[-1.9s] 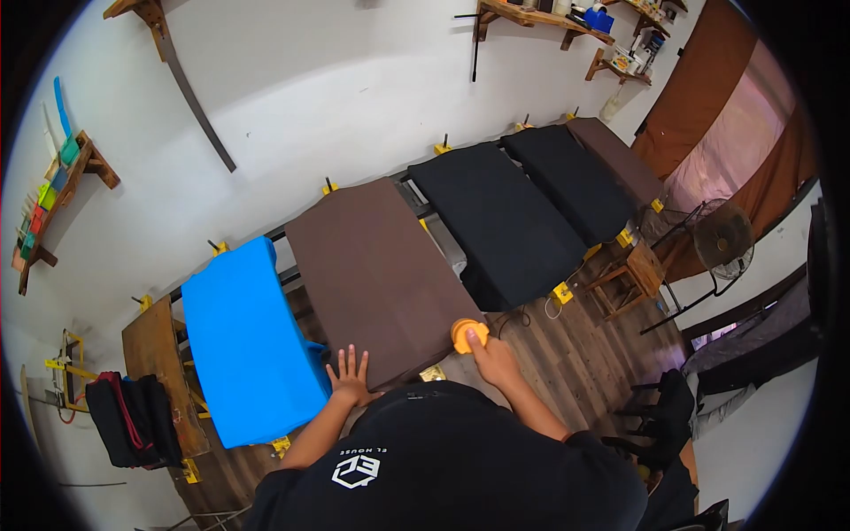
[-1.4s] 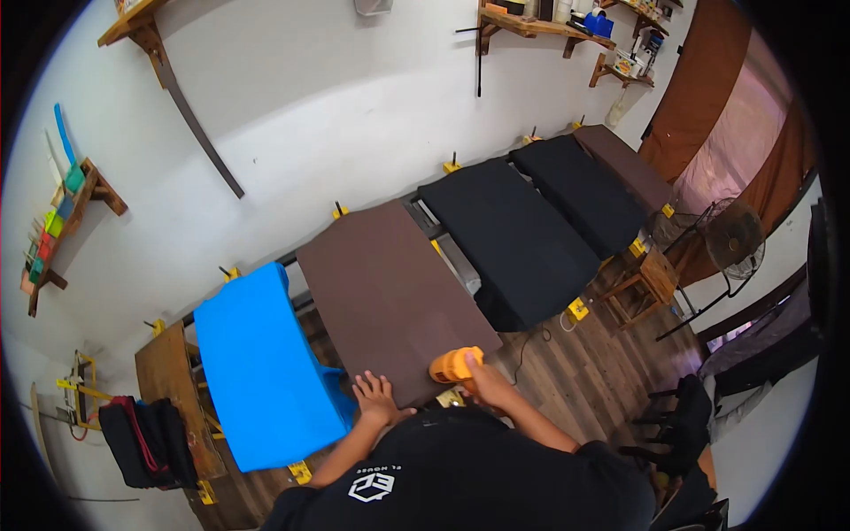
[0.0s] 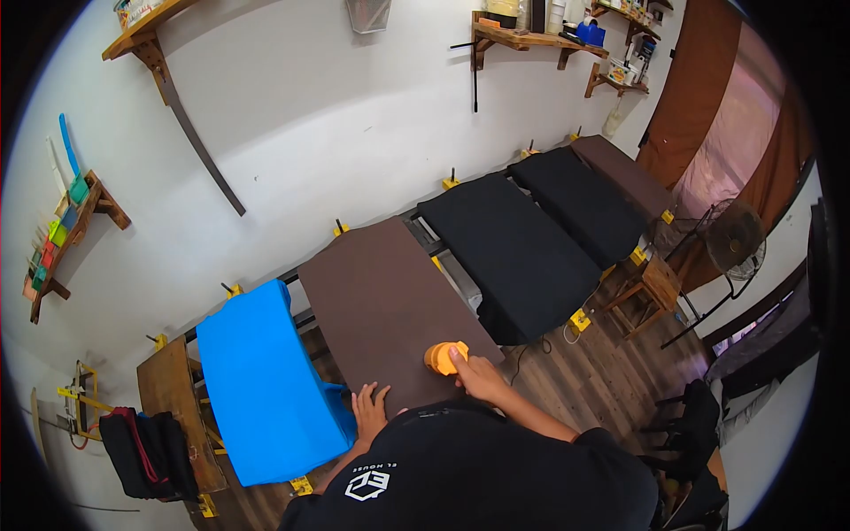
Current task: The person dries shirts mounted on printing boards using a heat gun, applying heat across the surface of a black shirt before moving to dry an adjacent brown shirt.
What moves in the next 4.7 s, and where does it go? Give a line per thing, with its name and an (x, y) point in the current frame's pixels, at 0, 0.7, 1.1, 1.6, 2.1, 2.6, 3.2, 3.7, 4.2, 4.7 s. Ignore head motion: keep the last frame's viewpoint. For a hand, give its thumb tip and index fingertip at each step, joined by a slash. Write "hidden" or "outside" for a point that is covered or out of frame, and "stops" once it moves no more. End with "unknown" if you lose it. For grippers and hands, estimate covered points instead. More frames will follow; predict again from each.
orange heat gun: (446, 357) (450, 353) (449, 347) (451, 340) (446, 330) (437, 334) (436, 330) (455, 324) (430, 343) (446, 335)
left hand: (406, 409)/(385, 387) (406, 409)/(386, 388) (404, 409)/(385, 388) (404, 409)/(386, 387) (403, 408)/(385, 388) (402, 407)/(386, 388) (399, 405)/(385, 389) (411, 413)/(385, 386) (421, 416)/(386, 380) (421, 418)/(388, 381)
right hand: (452, 348)/(461, 380) (456, 346)/(462, 376) (454, 339)/(459, 365) (453, 335)/(460, 363) (455, 319)/(455, 355) (444, 325)/(453, 358) (439, 320)/(449, 350) (459, 318)/(462, 351) (442, 328)/(445, 369) (458, 324)/(457, 362)

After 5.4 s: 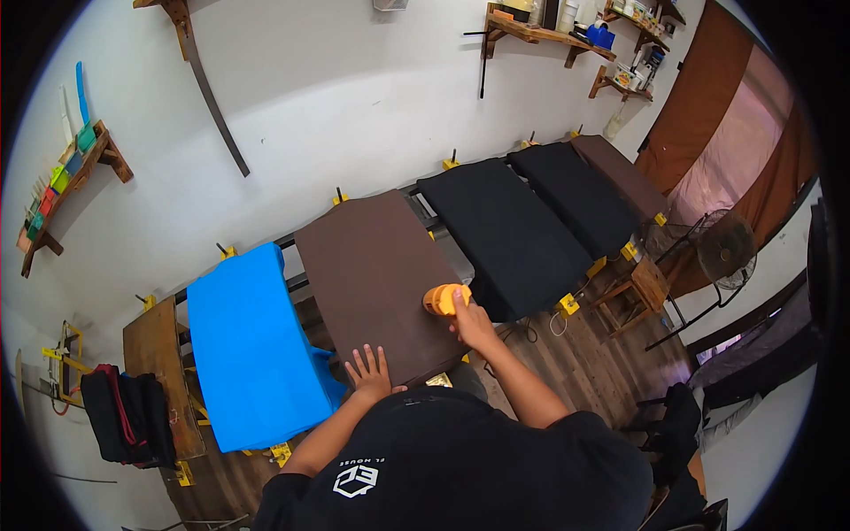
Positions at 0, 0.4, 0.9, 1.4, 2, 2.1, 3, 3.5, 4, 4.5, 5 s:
orange heat gun: (448, 300) (429, 309) (444, 304) (459, 300) (459, 301) (460, 298) (462, 293) (457, 290) (449, 291) (435, 302) (439, 306)
right hand: (455, 291)/(456, 327) (442, 297)/(443, 339) (460, 291)/(453, 330) (475, 289)/(461, 326) (473, 290)/(464, 327) (473, 288)/(464, 327) (477, 280)/(470, 321) (473, 276)/(466, 316) (464, 278)/(460, 320) (448, 288)/(451, 333) (449, 294)/(454, 333)

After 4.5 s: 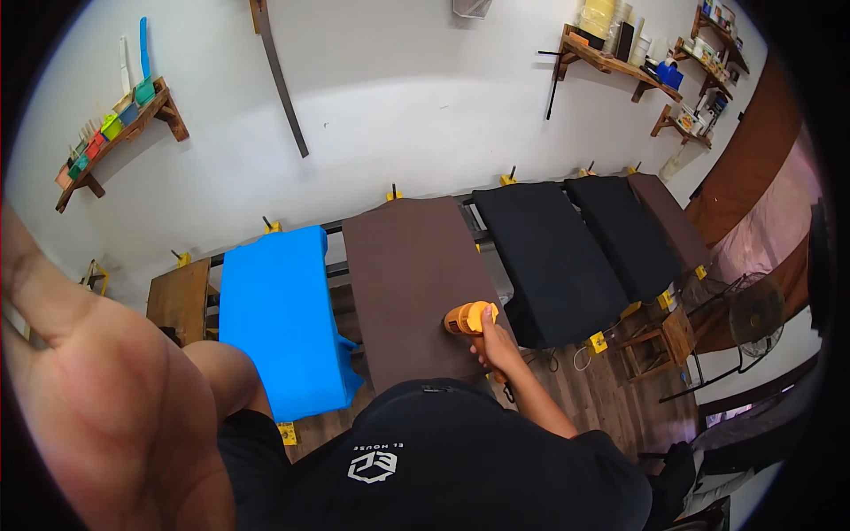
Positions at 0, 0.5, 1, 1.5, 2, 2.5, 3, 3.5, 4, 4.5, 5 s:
orange heat gun: (471, 317) (475, 321) (498, 317) (476, 326) (483, 330) (504, 330) (477, 339) (504, 332) (499, 342) (485, 341) (485, 337)
right hand: (488, 306)/(480, 351) (488, 312)/(483, 350) (513, 309)/(499, 346) (492, 315)/(481, 356) (505, 319)/(481, 353) (516, 325)/(503, 354) (485, 334)/(485, 362) (508, 327)/(502, 355) (510, 338)/(499, 368) (496, 335)/(486, 368) (497, 330)/(488, 368)

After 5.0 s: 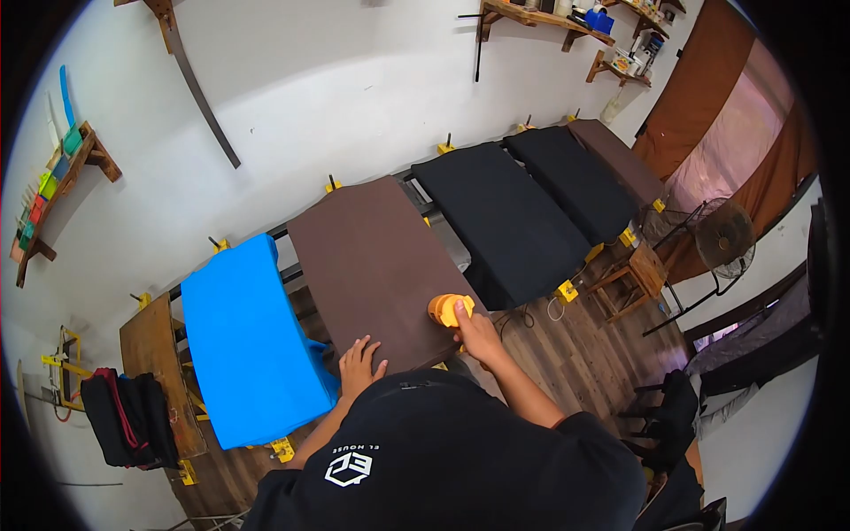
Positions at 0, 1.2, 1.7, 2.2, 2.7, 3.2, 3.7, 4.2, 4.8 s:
orange heat gun: (450, 309) (460, 296) (459, 296) (446, 312) (469, 305) (441, 326) (462, 324) (460, 329) (443, 351)
right hand: (460, 300)/(461, 340) (470, 283)/(470, 323) (471, 284)/(465, 322) (456, 301)/(458, 334) (480, 298)/(472, 330) (456, 313)/(451, 350) (471, 317)/(467, 346) (473, 319)/(467, 356) (454, 342)/(457, 376)

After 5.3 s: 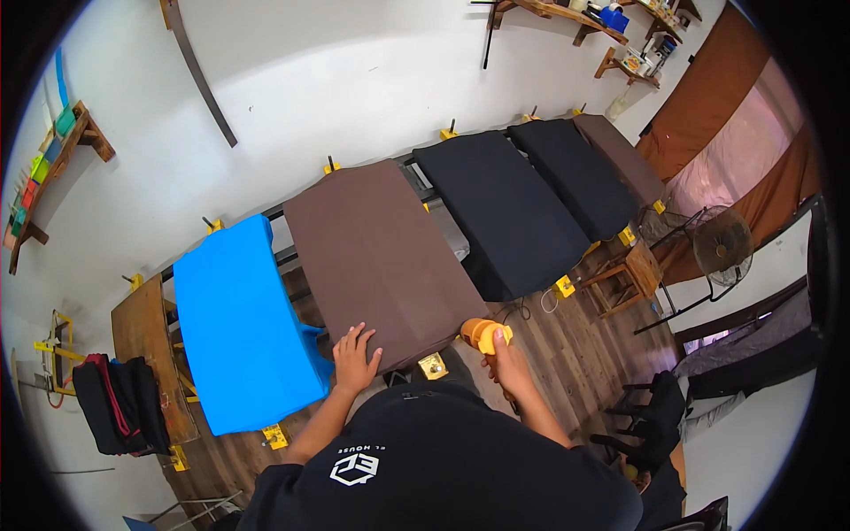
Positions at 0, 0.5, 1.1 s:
orange heat gun: (486, 336) (483, 333) (473, 316)
right hand: (496, 330)/(487, 361) (496, 327)/(485, 355) (491, 305)/(478, 339)

